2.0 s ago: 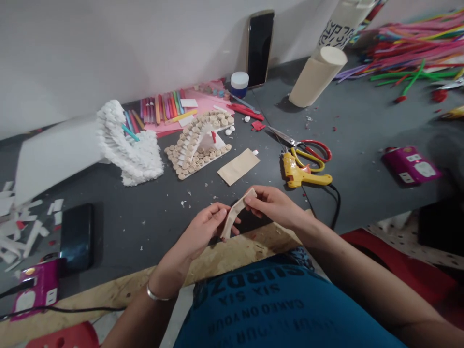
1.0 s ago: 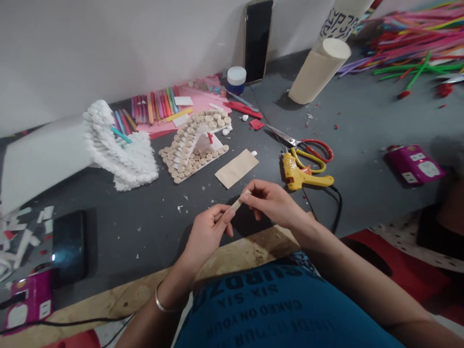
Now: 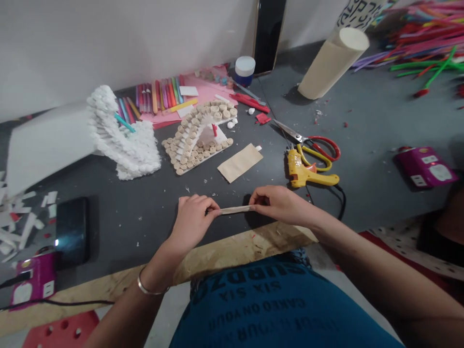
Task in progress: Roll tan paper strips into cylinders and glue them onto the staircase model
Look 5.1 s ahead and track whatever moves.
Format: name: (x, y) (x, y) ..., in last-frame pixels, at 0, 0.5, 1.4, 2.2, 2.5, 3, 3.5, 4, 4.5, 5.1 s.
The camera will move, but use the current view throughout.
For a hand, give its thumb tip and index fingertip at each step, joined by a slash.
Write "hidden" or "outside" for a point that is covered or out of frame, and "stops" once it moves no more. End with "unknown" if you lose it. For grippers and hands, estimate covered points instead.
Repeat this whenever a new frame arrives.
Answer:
tan paper strip: (235, 210) (233, 205) (230, 206) (230, 206) (230, 207) (228, 192) (226, 186) (227, 192) (228, 190) (222, 196)
left hand: (220, 207)/(217, 214) (216, 204)/(215, 209) (210, 211)/(218, 211) (215, 208)/(210, 213) (214, 208)/(213, 211) (213, 194)/(216, 196) (213, 191)/(213, 191) (218, 195)/(219, 197) stops
right hand: (253, 206)/(251, 208) (253, 203)/(252, 204) (259, 209)/(244, 206) (247, 204)/(254, 208) (247, 204)/(250, 205) (250, 191)/(243, 191) (245, 181)/(237, 183) (236, 190)/(243, 193) (238, 191)/(232, 192) (231, 201)/(225, 206)

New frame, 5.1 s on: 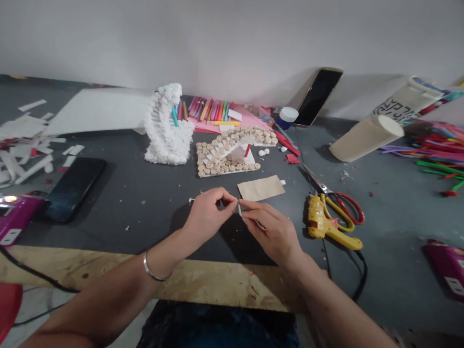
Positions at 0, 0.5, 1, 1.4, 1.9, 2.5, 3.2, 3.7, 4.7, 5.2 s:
left hand: (234, 202)/(235, 206) (236, 200)/(242, 200) (238, 201)/(242, 199) (236, 201)/(237, 203) (238, 201)/(241, 200) (243, 204)/(247, 201) (243, 207)/(241, 211) (243, 211)/(238, 212) (250, 222)/(236, 219) (248, 216)/(245, 215)
right hand: (248, 217)/(240, 219) (248, 214)/(240, 214) (249, 216)/(243, 217) (249, 214)/(242, 217) (250, 212)/(244, 212) (251, 211)/(249, 213) (252, 214)/(244, 217) (252, 214)/(242, 214) (246, 217)/(244, 219) (248, 212)/(246, 214)

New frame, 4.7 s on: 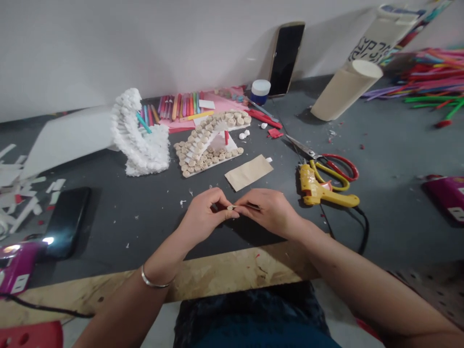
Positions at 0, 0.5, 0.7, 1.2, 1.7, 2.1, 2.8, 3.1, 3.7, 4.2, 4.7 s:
tan paper strip: (231, 207) (236, 200) (234, 200) (234, 197) (231, 199) (231, 204) (235, 200) (234, 197) stops
left hand: (240, 211)/(226, 212) (237, 206)/(235, 206) (235, 202)/(238, 201) (235, 199)/(235, 199) (236, 201)/(236, 197) (244, 210)/(228, 207) (238, 201)/(243, 198) (236, 198)/(237, 196) (244, 204)/(233, 200) (237, 199)/(240, 194) (235, 196)/(232, 194)
right hand: (235, 208)/(236, 209) (237, 202)/(237, 204) (238, 201)/(236, 204) (240, 201)/(235, 202) (238, 201)/(236, 204) (239, 206)/(236, 208) (239, 201)/(239, 204) stops

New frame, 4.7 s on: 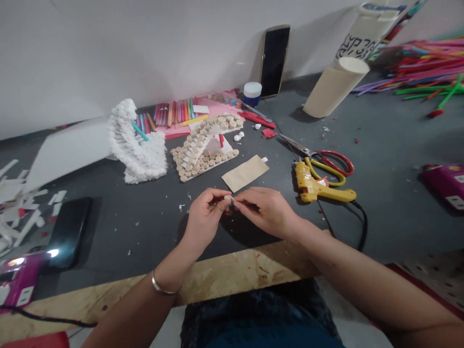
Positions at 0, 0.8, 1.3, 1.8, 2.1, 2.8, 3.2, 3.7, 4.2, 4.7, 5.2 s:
left hand: (231, 198)/(229, 196) (242, 210)/(231, 205) (235, 201)/(237, 197) (239, 206)/(227, 202) (236, 202)/(231, 199) (230, 200)/(233, 197) (238, 204)/(229, 201) (230, 200)/(234, 195) (230, 201)/(234, 196) (235, 201)/(233, 196) (234, 201)/(236, 195)

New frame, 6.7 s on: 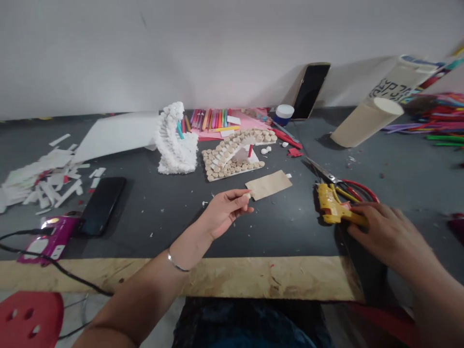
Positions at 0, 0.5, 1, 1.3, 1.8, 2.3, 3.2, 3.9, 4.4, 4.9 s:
tan paper strip: (247, 195) (248, 196) (249, 193) (245, 191) (241, 188) (242, 189) (238, 186) (249, 192) (253, 198) (252, 198)
yellow hot glue gun: (334, 208) (348, 194) (396, 196) (345, 179) (276, 212) (274, 216) (279, 207) (301, 207) (293, 195) (293, 195)
left hand: (252, 196)/(252, 192) (252, 197)/(251, 193) (252, 195)/(251, 191) (249, 193)/(248, 189) (247, 189)/(244, 185) (248, 190)/(246, 186) (243, 187)/(242, 182) (253, 195)/(253, 189) (259, 202)/(259, 195) (258, 201)/(258, 195)
right hand: (353, 224)/(350, 213) (360, 213)/(362, 208) (337, 198)/(329, 179) (325, 188)/(310, 177) (266, 225)/(268, 219) (262, 225)/(276, 228) (267, 217)/(281, 220) (315, 208)/(309, 194) (274, 200)/(262, 199) (270, 205)/(258, 202)

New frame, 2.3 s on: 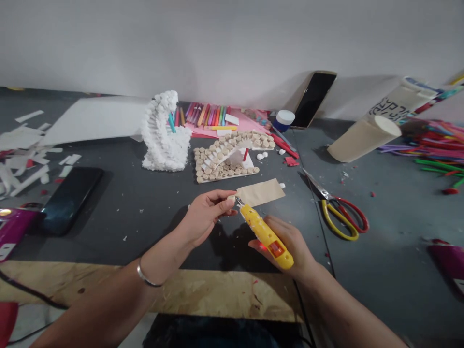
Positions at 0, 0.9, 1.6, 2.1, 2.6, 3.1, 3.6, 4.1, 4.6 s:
tan paper strip: (232, 198) (228, 194) (239, 203) (243, 210) stops
yellow hot glue gun: (264, 233) (270, 224) (292, 223) stops
left hand: (238, 201)/(237, 195) (233, 196)/(233, 190) (243, 207)/(244, 199) (250, 216)/(250, 207) (249, 215)/(249, 207) (248, 214)/(249, 207) (248, 214)/(249, 207) (248, 214)/(249, 207) (245, 211)/(246, 204)
right hand: (249, 240)/(265, 244) (256, 230)/(271, 235) (307, 224)/(302, 208) (266, 215)/(252, 211) (261, 219)/(248, 214) (260, 223)/(247, 215) (262, 221)/(249, 213) (261, 224)/(245, 216) (260, 222)/(246, 210)

